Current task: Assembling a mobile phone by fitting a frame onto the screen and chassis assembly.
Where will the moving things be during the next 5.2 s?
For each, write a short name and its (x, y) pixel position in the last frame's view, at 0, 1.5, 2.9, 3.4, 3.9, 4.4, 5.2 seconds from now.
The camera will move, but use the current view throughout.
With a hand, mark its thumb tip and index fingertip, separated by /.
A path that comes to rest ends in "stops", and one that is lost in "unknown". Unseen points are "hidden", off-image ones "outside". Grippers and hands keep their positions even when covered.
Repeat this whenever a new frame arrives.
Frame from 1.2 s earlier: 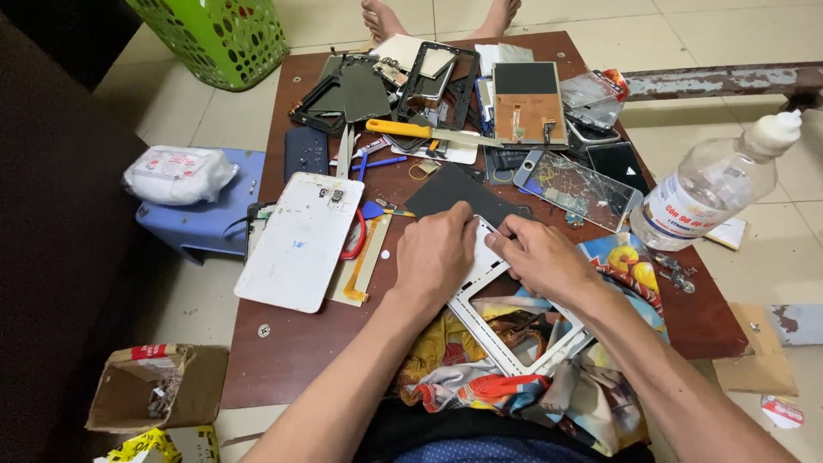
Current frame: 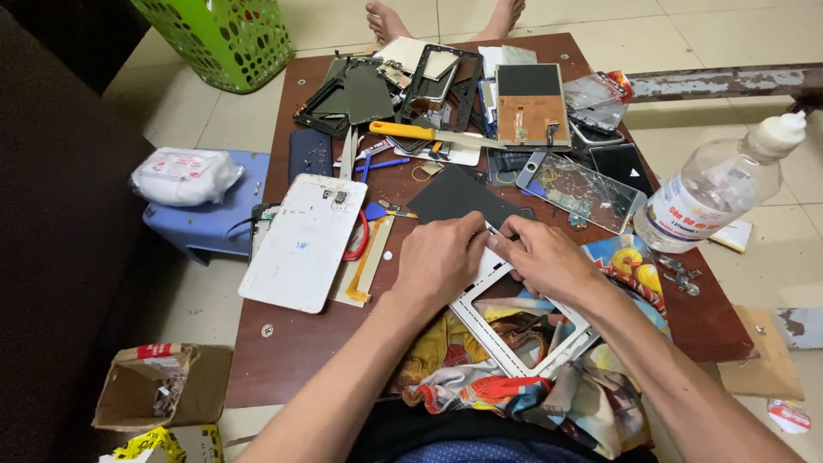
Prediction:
white tablet frame: (514, 302) (515, 304) (515, 300) (516, 304) (530, 279) (522, 238) (525, 241)
left hand: (480, 235)/(473, 240) (477, 236)/(471, 239) (457, 228)/(452, 235) (459, 229)/(453, 233) (428, 222)/(427, 224) (407, 224)/(424, 210) (438, 232)/(432, 233)
right hand: (494, 242)/(499, 256) (494, 247)/(499, 257) (497, 246)/(502, 254) (493, 244)/(500, 256) (491, 224)/(490, 235) (473, 222)/(471, 205) (447, 262)/(473, 213)

